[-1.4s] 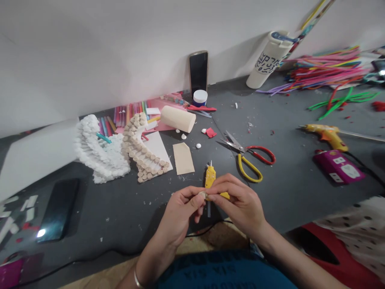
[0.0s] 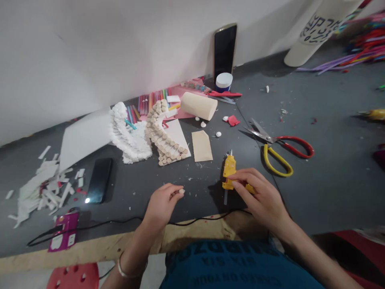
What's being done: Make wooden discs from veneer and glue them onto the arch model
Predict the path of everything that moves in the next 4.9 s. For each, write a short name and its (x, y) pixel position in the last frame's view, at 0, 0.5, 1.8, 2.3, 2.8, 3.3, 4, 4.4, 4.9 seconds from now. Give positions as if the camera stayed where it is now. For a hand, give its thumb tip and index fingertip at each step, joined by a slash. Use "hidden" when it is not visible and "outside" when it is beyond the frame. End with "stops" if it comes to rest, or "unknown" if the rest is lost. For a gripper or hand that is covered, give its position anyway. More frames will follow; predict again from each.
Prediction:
small rolled beige disc: (182, 191) (188, 178) (187, 182) (186, 181) (188, 175) (191, 179) (149, 163) (156, 166) (165, 170)
left hand: (182, 191)/(185, 190) (188, 182)/(191, 180) (186, 186)/(190, 183) (185, 186)/(189, 180) (186, 178)/(184, 170) (191, 181)/(188, 176) (147, 163)/(150, 162) (151, 160)/(152, 161) (153, 163)/(155, 162)
right hand: (236, 182)/(230, 180) (232, 183)/(224, 181) (198, 197)/(195, 196) (200, 193)/(197, 192) (206, 180)/(199, 178) (198, 178)/(188, 176) (220, 165)/(210, 157) (201, 147)/(190, 141) (194, 147)/(185, 144)

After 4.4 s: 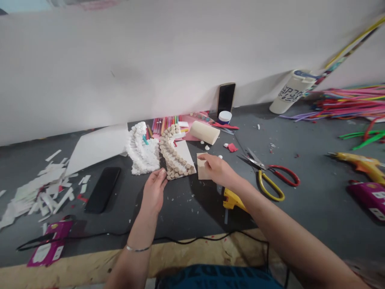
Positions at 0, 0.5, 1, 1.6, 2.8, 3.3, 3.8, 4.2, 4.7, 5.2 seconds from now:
small rolled beige disc: (168, 177) (176, 181) (185, 186) (197, 189) (197, 186) (203, 184) (203, 186) (204, 186) (203, 185) (196, 184)
small yellow hot glue gun: (231, 197) (231, 197) (231, 197) (231, 197) (245, 189) (238, 208) (234, 212) (234, 213) (238, 212) (241, 188)
left hand: (165, 170)/(164, 172) (167, 174)/(166, 174) (185, 188)/(182, 185) (195, 190)/(194, 189) (197, 187)/(198, 185) (202, 184)/(204, 185) (202, 185)/(206, 185) (203, 185)/(206, 185) (203, 185)/(204, 188) (198, 189)/(194, 183)
right hand: (208, 165)/(198, 159) (201, 165)/(193, 161) (210, 178)/(206, 177) (199, 192)/(200, 189) (245, 199)/(241, 194) (227, 213)/(235, 221) (221, 213)/(237, 224) (220, 214)/(236, 225) (224, 211)/(240, 223) (234, 196)/(245, 198)

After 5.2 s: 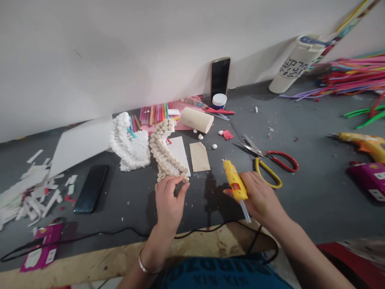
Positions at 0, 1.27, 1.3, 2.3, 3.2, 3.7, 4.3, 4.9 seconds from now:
left hand: (188, 185)/(184, 179) (189, 187)/(188, 182) (189, 187)/(186, 181) (166, 179)/(160, 171) (167, 179)/(161, 170) (167, 178)/(161, 170) (161, 178)/(157, 169) (145, 181)/(146, 175)
right hand: (228, 189)/(238, 191) (194, 182)/(197, 179) (195, 180)/(197, 177) (193, 176)/(190, 176) (192, 178)/(190, 176) (192, 176)/(189, 178) (192, 174)/(188, 175) (197, 160)/(188, 160)

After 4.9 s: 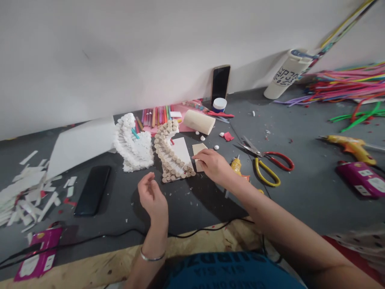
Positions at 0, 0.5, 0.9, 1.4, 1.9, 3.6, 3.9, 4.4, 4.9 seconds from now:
beige disc-covered arch model on white base: (173, 154) (173, 156) (170, 160) (171, 143) (190, 104) (186, 144) (175, 160) (171, 153) (173, 155)
beige veneer strip: (199, 155) (199, 155) (199, 155) (199, 155) (199, 155) (199, 155) (199, 155) (199, 155) (205, 162)
left hand: (152, 180)/(151, 174) (160, 200)/(167, 218) (182, 204)/(187, 205) (172, 207)/(159, 191) (203, 179)/(192, 161) (45, 246)/(49, 252) (168, 208)/(173, 207) (198, 200)/(200, 207) (211, 197)/(211, 204)
right hand: (202, 160)/(192, 159) (186, 145)/(181, 143) (180, 153)/(183, 141) (182, 134)/(184, 136) (208, 103)/(214, 111) (200, 136)/(198, 136) (188, 148)/(189, 150) (188, 134)/(187, 136) (201, 154)/(200, 151)

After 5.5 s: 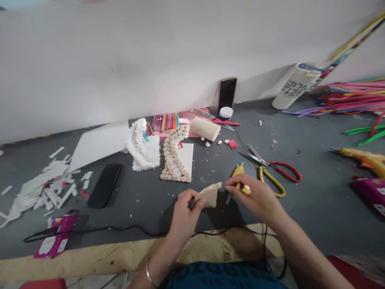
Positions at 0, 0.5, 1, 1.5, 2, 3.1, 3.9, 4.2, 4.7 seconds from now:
small yellow hot glue gun: (239, 178) (239, 184) (241, 185) (254, 170) (255, 174) stops
beige veneer strip: (208, 195) (207, 215) (200, 217) (206, 215) (210, 214) (207, 211) (207, 212) (208, 213) (211, 212)
yellow-handled scissors: (265, 174) (265, 174) (265, 174) (267, 171) (270, 183) stops
left hand: (202, 198)/(201, 202) (199, 209)/(197, 216) (190, 210)/(188, 216) (189, 208)/(195, 207) (194, 216)/(198, 216) (191, 213)/(188, 218) (190, 212)/(190, 216) (196, 219)/(197, 218) (200, 213)/(196, 217)
right hand: (230, 187)/(231, 189) (244, 191)/(247, 179) (247, 196)/(246, 188) (265, 182)/(264, 174) (224, 211)/(220, 214) (221, 205)/(228, 208) (224, 206)/(226, 206) (224, 211)/(222, 213) (222, 208)/(223, 211)

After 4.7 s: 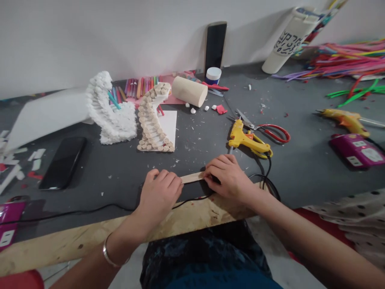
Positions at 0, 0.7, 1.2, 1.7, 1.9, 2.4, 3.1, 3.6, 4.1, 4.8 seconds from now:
left hand: (181, 182)/(177, 189) (176, 183)/(177, 187) (174, 182)/(174, 188) (174, 180)/(170, 185) (173, 181)/(178, 181) (181, 180)/(179, 184) (183, 179)/(181, 182) (179, 177)/(175, 182) (178, 177)/(175, 177) (181, 177)/(180, 180)
right hand: (206, 175)/(207, 179) (206, 176)/(207, 179) (206, 175)/(210, 176) (206, 172)/(211, 173) (207, 173)/(205, 175) (200, 175)/(203, 177) (198, 175)/(200, 178) (200, 173)/(205, 175) (203, 171)/(207, 174) (206, 174)/(206, 179)

